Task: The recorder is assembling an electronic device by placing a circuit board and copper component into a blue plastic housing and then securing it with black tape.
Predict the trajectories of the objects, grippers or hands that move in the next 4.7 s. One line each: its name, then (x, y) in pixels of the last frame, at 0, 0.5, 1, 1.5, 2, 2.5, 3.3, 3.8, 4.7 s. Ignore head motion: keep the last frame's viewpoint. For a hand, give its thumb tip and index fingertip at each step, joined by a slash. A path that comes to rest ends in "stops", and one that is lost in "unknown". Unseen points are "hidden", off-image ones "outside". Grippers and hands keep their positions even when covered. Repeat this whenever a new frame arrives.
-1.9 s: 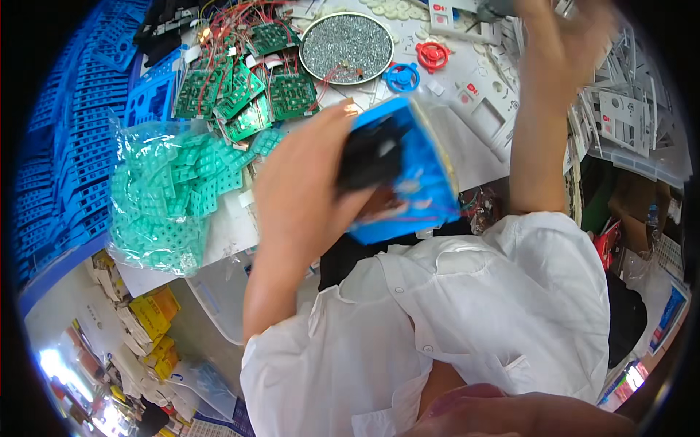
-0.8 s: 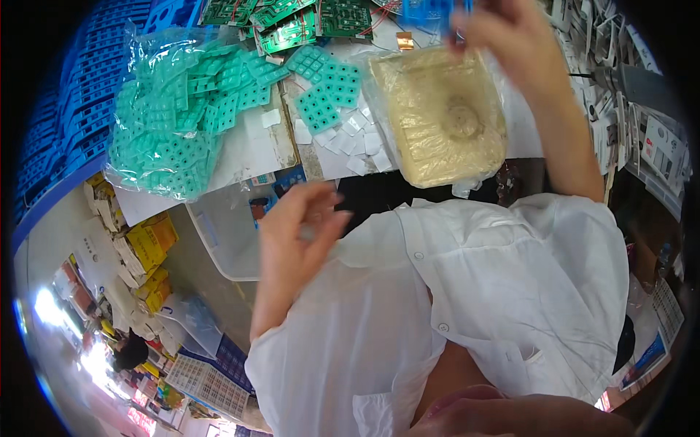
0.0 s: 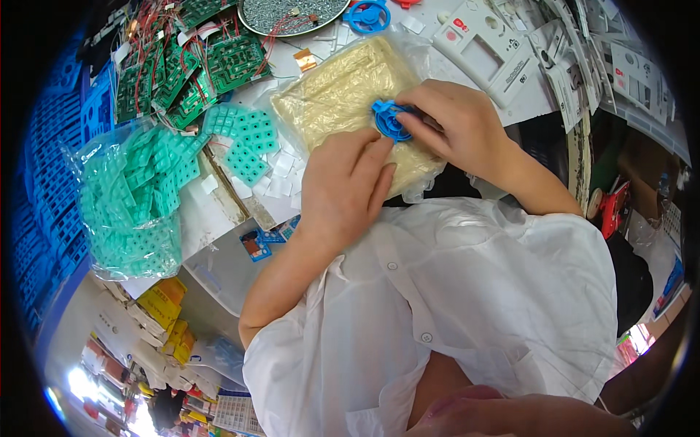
white printed faceplate: (485, 50) (485, 50) (485, 50) (485, 50) (485, 50) (485, 50) (479, 29) (519, 12) (281, 103)
small white plastic disc: hidden hidden hidden hidden (445, 18) (410, 41) stops
left hand: (387, 168)/(389, 139) (389, 171)/(393, 139) (388, 174)/(392, 140) (385, 173)/(391, 139) (386, 172)/(393, 138) (384, 171)/(392, 140) (107, 114)/(97, 119) unknown
right hand: (405, 117)/(401, 103) (403, 119)/(406, 111) (453, 85)/(449, 75) outside (456, 34)/(453, 23) (461, 49)/(459, 4) (498, 33)/outside (541, 14)/outside (335, 63)/(323, 83)

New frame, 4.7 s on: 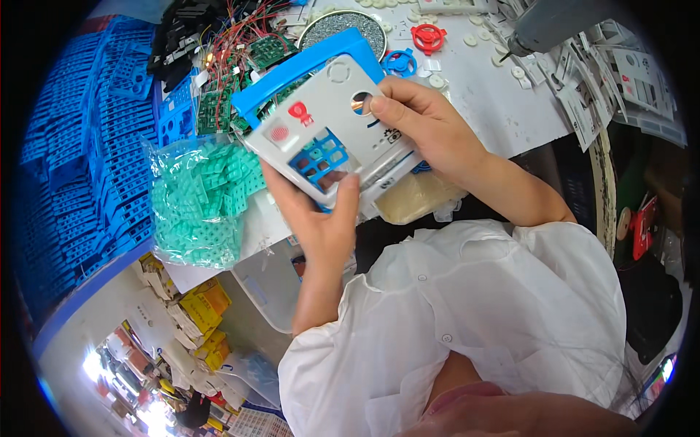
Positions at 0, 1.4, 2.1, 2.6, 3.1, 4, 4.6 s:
white printed faceplate: (334, 133) (345, 144) (401, 148) (391, 147) (378, 125) stops
blue plastic housing: (317, 104) (332, 107) (408, 154) (399, 151) stops
small white plastic disc: (436, 81) (436, 81) (436, 81) (436, 81) (434, 79) (422, 151) (421, 151)
left hand: (349, 177)/(266, 146) (249, 225)/(270, 168) (378, 186)/(338, 145) (379, 187)/(347, 148) (409, 205)/(412, 175) (415, 199)/(421, 165) (413, 197)/(420, 159)
right hand: (370, 105)/(364, 120) (425, 145)/(410, 62) (443, 159)/(428, 104) (432, 160)/(416, 121) (445, 85)/(443, 77) (431, 151)/(430, 145) (429, 150)/(431, 143)

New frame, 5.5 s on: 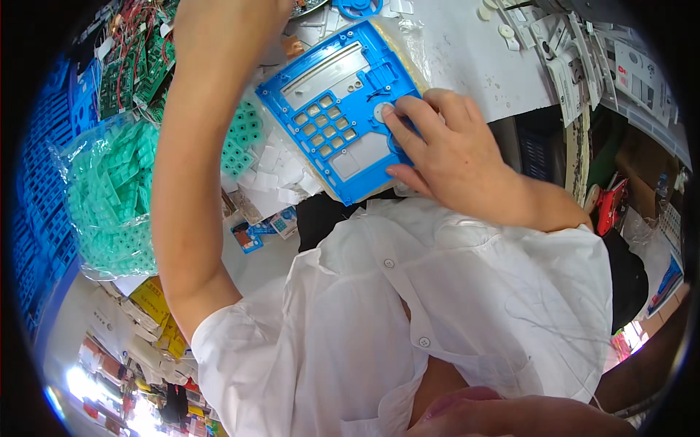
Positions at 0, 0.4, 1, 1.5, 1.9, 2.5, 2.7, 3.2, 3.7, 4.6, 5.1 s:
gray electric screwdriver: hidden hidden hidden hidden (548, 13) (627, 127) (625, 147) (629, 156) (559, 110) hidden hidden
green and brown circuit board with wires: (214, 56) (214, 56) (214, 56) (214, 56) (214, 56) (214, 56) (214, 56) (214, 56) (214, 56) (199, 39) (205, 86)
left hand: outside outside outside (332, 107)/(329, 93) (388, 149)/(393, 141) (398, 140)/(396, 138) (393, 139)/(391, 135) (399, 142)/(395, 130) (393, 158)/(377, 123) (186, 64)/(180, 53) (197, 103)/(209, 65)
right hand: (397, 173)/(391, 120) (412, 191)/(393, 132) (399, 182)/(387, 121) (416, 176)/(403, 120) unknown

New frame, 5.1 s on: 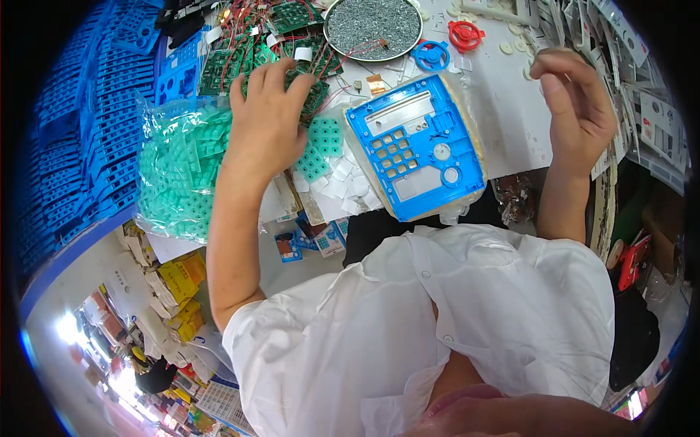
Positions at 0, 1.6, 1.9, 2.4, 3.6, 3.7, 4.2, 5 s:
green rubber keypad: (312, 164) (324, 187) (358, 203) (392, 159) (392, 155) (394, 155) (393, 162) (393, 162)
green and brown circuit board with wires: (306, 96) (294, 90) (294, 90) (294, 90) (299, 87) (301, 90) (318, 100) (304, 140)
left hand: (293, 108)/(310, 80) (311, 191)/(309, 184) (355, 192)/(349, 175) (366, 195)/(370, 180) (280, 95)/(269, 111) (273, 91)/(273, 115) (320, 131)/(309, 143) (294, 183)/(298, 162)
right hand: (550, 81)/(549, 59) (414, 165)/(395, 148) (384, 197)/(361, 188) (400, 151)/(388, 135) (415, 219)/(383, 161) (417, 214)/(392, 160) (342, 133)/(335, 142) (330, 129)/(313, 137)

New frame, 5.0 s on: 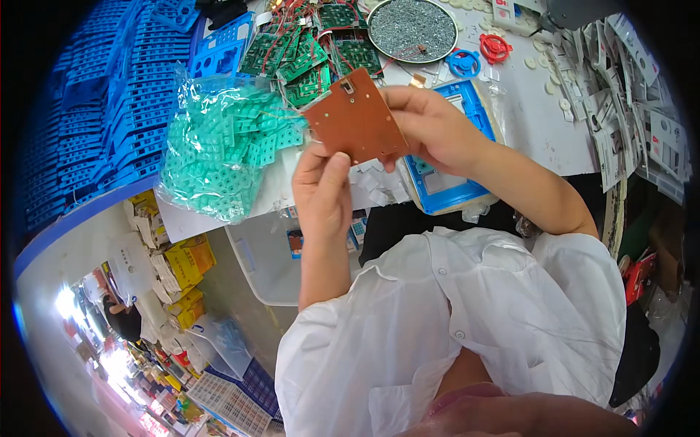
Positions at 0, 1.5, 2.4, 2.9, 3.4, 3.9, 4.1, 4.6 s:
green and brown circuit board with wires: (354, 118) (303, 153) (414, 161) (486, 216) (444, 144) (430, 148) stops
left hand: (333, 161)/(338, 143) (282, 157)/(285, 129) (401, 174)/(405, 148) (468, 228)/(477, 208) (438, 233)/(434, 189) (437, 243)/(445, 204) (436, 245)/(443, 203) (424, 234)/(429, 196)
right hand: (376, 114)/(357, 120) (369, 165)/(360, 152) (518, 213)/(517, 202) (491, 222)/(483, 202) (444, 138)/(448, 130) (434, 140)/(438, 126) (431, 137)/(440, 126) (430, 139)/(435, 122)

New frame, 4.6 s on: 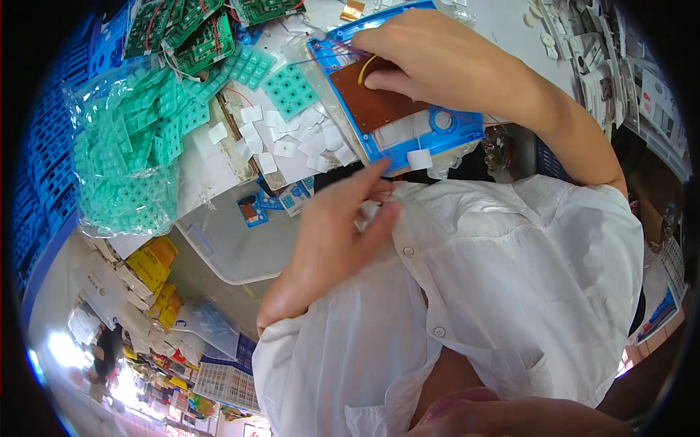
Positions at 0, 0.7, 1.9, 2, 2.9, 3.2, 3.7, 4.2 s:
gray electric screwdriver: hidden hidden hidden hidden (649, 117) (645, 74) (611, 83) (590, 121)
left hand: (383, 202)/(383, 154) (391, 174)/(378, 115) outside outside (418, 94)/(427, 88) outside outside (365, 65)/(365, 53)
right hand: (377, 80)/(383, 57) (410, 147)/(389, 91) unknown

